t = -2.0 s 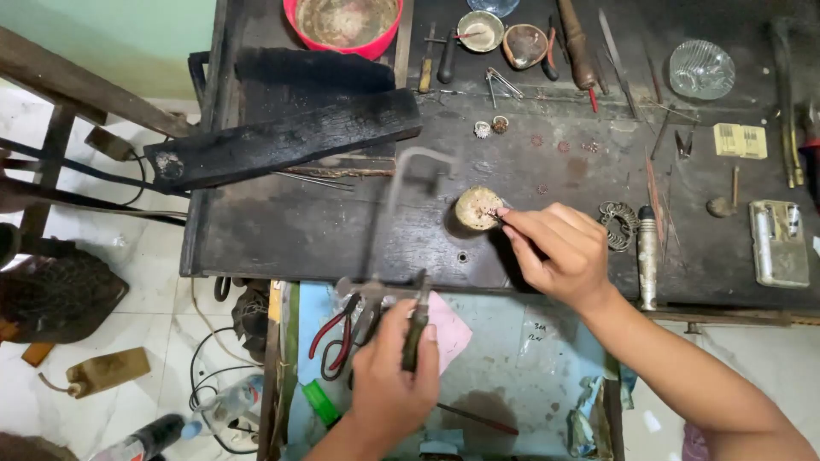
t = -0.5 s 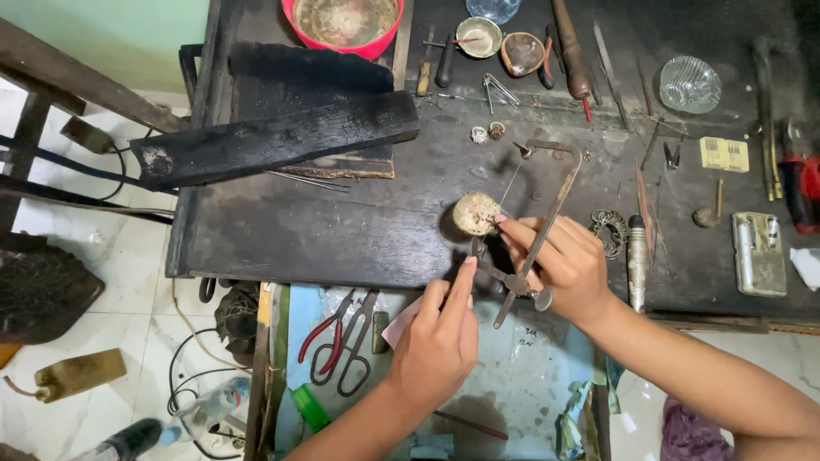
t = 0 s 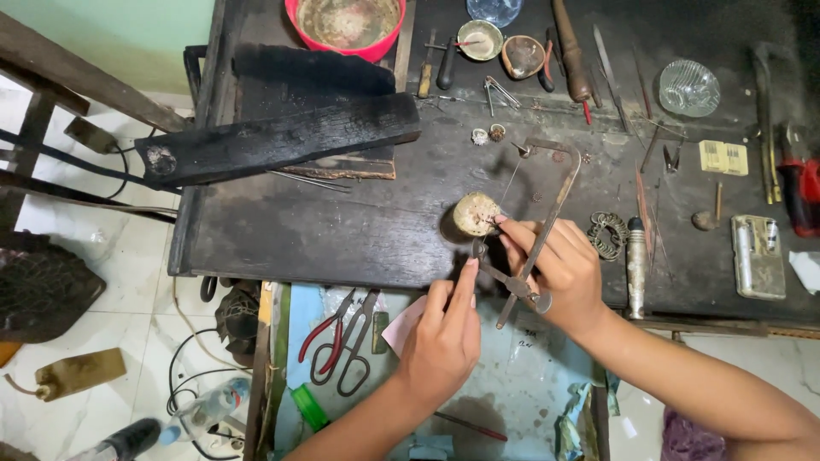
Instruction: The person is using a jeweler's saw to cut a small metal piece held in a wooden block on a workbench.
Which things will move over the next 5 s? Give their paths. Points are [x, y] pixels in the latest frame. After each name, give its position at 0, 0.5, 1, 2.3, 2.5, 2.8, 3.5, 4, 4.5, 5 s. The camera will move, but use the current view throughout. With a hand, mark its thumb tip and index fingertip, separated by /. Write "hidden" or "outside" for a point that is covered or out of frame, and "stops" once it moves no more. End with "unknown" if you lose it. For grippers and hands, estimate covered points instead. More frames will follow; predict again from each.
jeweler's saw: [543, 234] [541, 235] [510, 227] [434, 187] [433, 185] [423, 180] [532, 263] [539, 243] stops
small red-handled pliers: [515, 234] [512, 235] [526, 243] [537, 301] [536, 298] [529, 296] [515, 237] stops
small metal jewelry piece: [495, 220] [493, 220] [497, 217] [498, 276] [497, 273] [494, 270] [489, 219] stops
left hand: [465, 302]/[472, 265] [468, 299]/[471, 264] [462, 288]/[462, 254] [493, 277]/[492, 265] [491, 275]/[493, 263] [492, 274]/[490, 258] [452, 335]/[452, 292] [465, 320]/[473, 271] stops
right hand: [509, 238]/[502, 223] [507, 235]/[502, 224] [516, 233]/[509, 220] [515, 288]/[509, 282] [514, 287]/[504, 281] [505, 284]/[500, 277] [508, 234]/[502, 224] [516, 231]/[502, 224] [522, 228]/[503, 227] [512, 231]/[503, 228]

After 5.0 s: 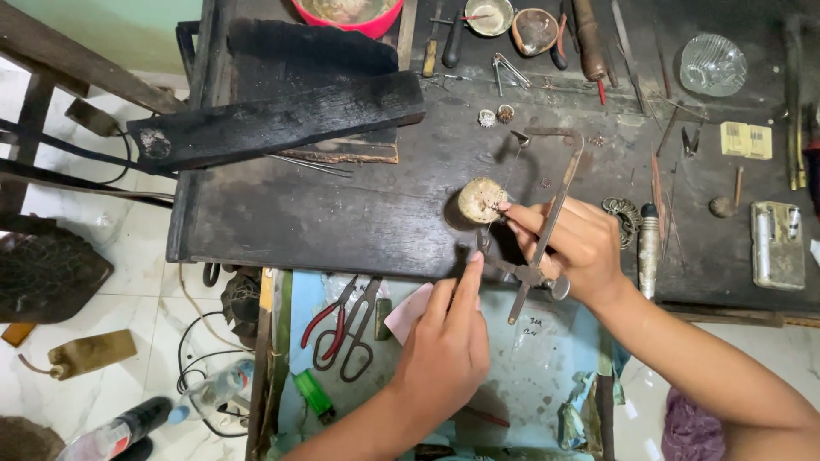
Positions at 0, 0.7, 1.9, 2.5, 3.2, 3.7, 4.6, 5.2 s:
jeweler's saw: [547, 230] [533, 264] [530, 277] [543, 245] [536, 237] [450, 244] [447, 206] [469, 207]
left hand: [471, 308]/[477, 256] [461, 339]/[464, 289] [456, 354]/[462, 301] [463, 322]/[471, 274] [467, 317]/[469, 269] [454, 335]/[458, 298] [458, 300]/[461, 258] [464, 297]/[465, 256]

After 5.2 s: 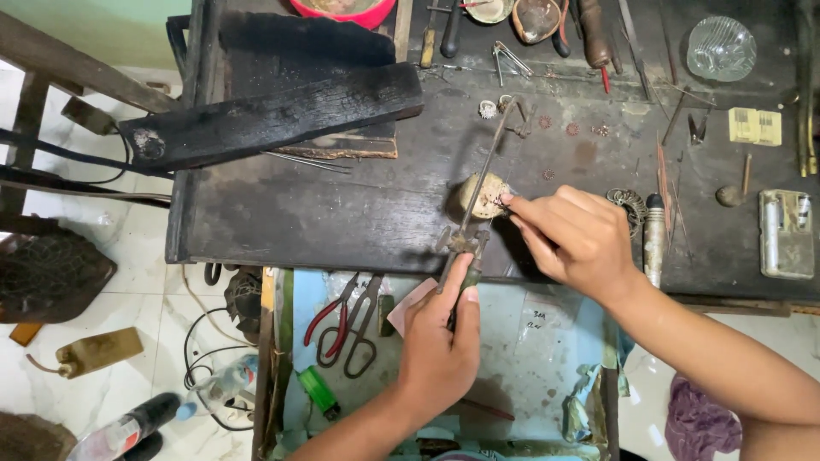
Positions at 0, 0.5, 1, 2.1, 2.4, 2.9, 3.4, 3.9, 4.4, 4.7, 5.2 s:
jeweler's saw: [471, 202] [437, 219] [430, 224] [432, 218] [430, 230] [333, 171] [551, 235] [545, 235] [546, 233] [554, 237] [557, 234]
small red-handled pliers: [528, 224] [528, 222] [529, 220] [530, 222] [531, 224] [555, 273] [533, 216] [518, 216] [523, 218] [522, 217] [516, 216]
small metal jewelry piece: [500, 201] [497, 202] [498, 202] [498, 202] [500, 204] [525, 260] [506, 197] [497, 200] stops
left hand: [468, 294]/[469, 252] [458, 312]/[459, 269] [453, 322]/[452, 276] [453, 316]/[452, 272] [450, 330]/[449, 286] [449, 317]/[417, 264] [462, 306]/[466, 264] [470, 302]/[469, 253] [470, 301]/[473, 252] stops
right hand: [515, 214]/[512, 206] [514, 214]/[514, 202] [516, 215]/[516, 202] [516, 214]/[516, 204] [516, 216]/[518, 206] [547, 268]/[546, 251] [524, 213]/[519, 193] [517, 215]/[511, 201] stops

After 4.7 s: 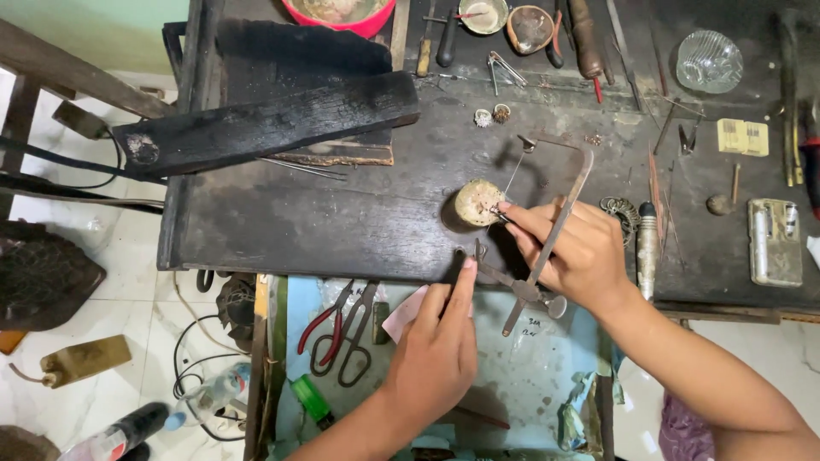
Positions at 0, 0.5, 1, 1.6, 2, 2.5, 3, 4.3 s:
jeweler's saw: [548, 245] [551, 242] [549, 239] [527, 277] [482, 268] [424, 236] [433, 219] [359, 177]
small red-handled pliers: [516, 225] [511, 224] [512, 225] [514, 225] [523, 233] [521, 231] [522, 233] [543, 335]
small metal jewelry piece: [493, 210] [493, 208] [494, 209] [493, 209] [498, 212] [492, 211] [495, 212] [497, 321]
left hand: [462, 313]/[470, 264] [467, 315]/[473, 260] [469, 315]/[472, 259] [450, 349]/[455, 296] [447, 355]/[444, 303] [439, 334]/[443, 291] [450, 315]/[448, 270] [480, 331]/[454, 282]
right hand: [511, 225]/[507, 208] [513, 224]/[507, 210] [514, 224]/[509, 212] [511, 226]/[507, 212] [510, 222]/[511, 214] [511, 223]/[507, 213] [512, 222]/[507, 212] [529, 336]/[512, 312]

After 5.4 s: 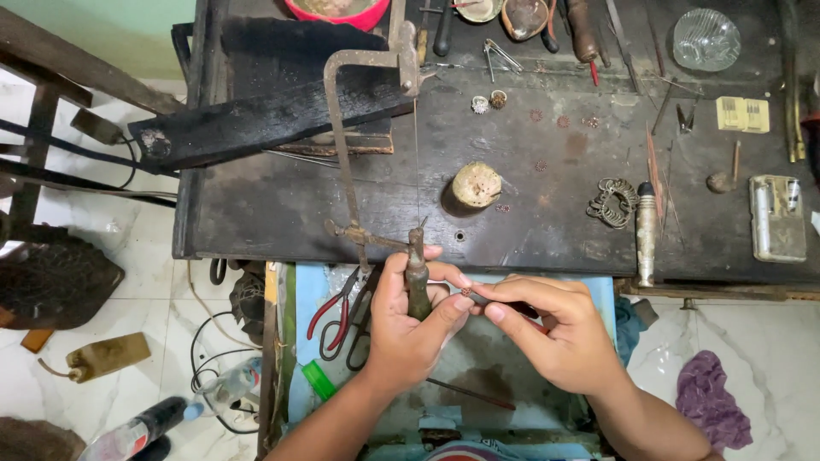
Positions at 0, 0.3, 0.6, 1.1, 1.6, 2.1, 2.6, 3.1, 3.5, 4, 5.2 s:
jeweler's saw: [346, 177] [351, 178] [344, 188] [353, 190] [385, 189] [528, 214] [542, 219] [540, 209] [538, 214] [537, 217] [535, 221]
small red-handled pliers: [506, 305] [510, 310] [513, 306] [516, 303] [543, 228] [513, 203] stops
small metal jewelry piece: [465, 292] [471, 287] [471, 285] [470, 286] [506, 209] [489, 189] stops
left hand: [461, 298]/[439, 258] [465, 297]/[441, 256] [465, 294]/[439, 269] [467, 292]/[447, 268] [410, 306]/[425, 267] [460, 306]/[460, 253] [470, 306]/[472, 244] [473, 302]/[471, 240] [473, 303]/[468, 245] [469, 302]/[467, 249] [467, 307]/[467, 253]
right hand: [490, 308]/[473, 290] [489, 306]/[485, 292] [491, 303]/[488, 293] [490, 302]/[481, 291] [525, 225]/[521, 208] [507, 200]/[498, 188] [510, 200]/[499, 190] [518, 199]/[500, 193] [517, 203]/[502, 194] [513, 203]/[501, 194] [507, 206]/[501, 194]

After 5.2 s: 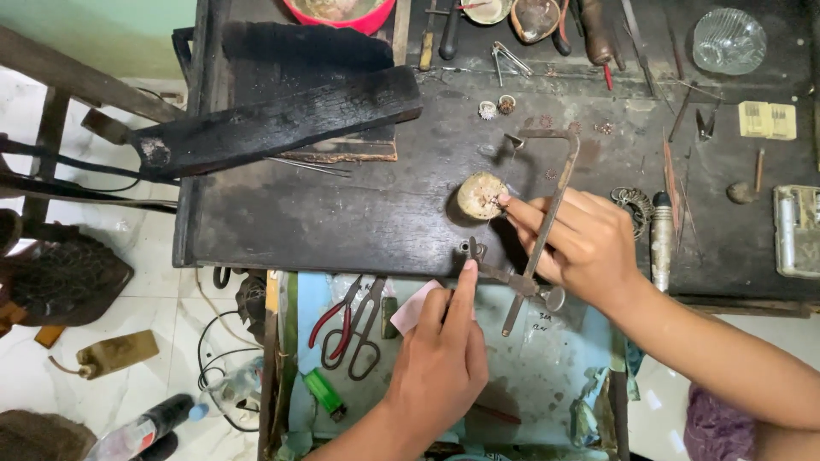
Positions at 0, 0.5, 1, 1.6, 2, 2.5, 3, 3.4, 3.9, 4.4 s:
jeweler's saw: [543, 234] [544, 236] [533, 260] [529, 271] [531, 270] [541, 242] [531, 264] [404, 174] [413, 194] [428, 196]
small red-handled pliers: [518, 220] [518, 221] [522, 219] [521, 219] [522, 220] [521, 219] [523, 221] [547, 235] [543, 301] [539, 297]
small metal jewelry piece: [496, 201] [496, 201] [496, 201] [496, 201] [496, 201] [496, 202] [496, 202] [514, 215] [497, 283] [499, 276]
left hand: [470, 321]/[471, 266] [469, 324]/[469, 267] [462, 337]/[462, 285] [461, 350]/[461, 296] [464, 351]/[463, 294] [474, 327]/[468, 270] [461, 346]/[461, 291] [466, 283]/[461, 258] [490, 288]/[497, 278] [494, 279]/[499, 273]
right hand: [514, 218]/[508, 206] [512, 219]/[507, 206] [511, 215]/[513, 201] [512, 216]/[512, 201] [512, 216]/[512, 202] [509, 215]/[513, 204] [510, 216]/[512, 202] [537, 233]/[534, 214] [518, 310]/[522, 279] [517, 302]/[518, 284]

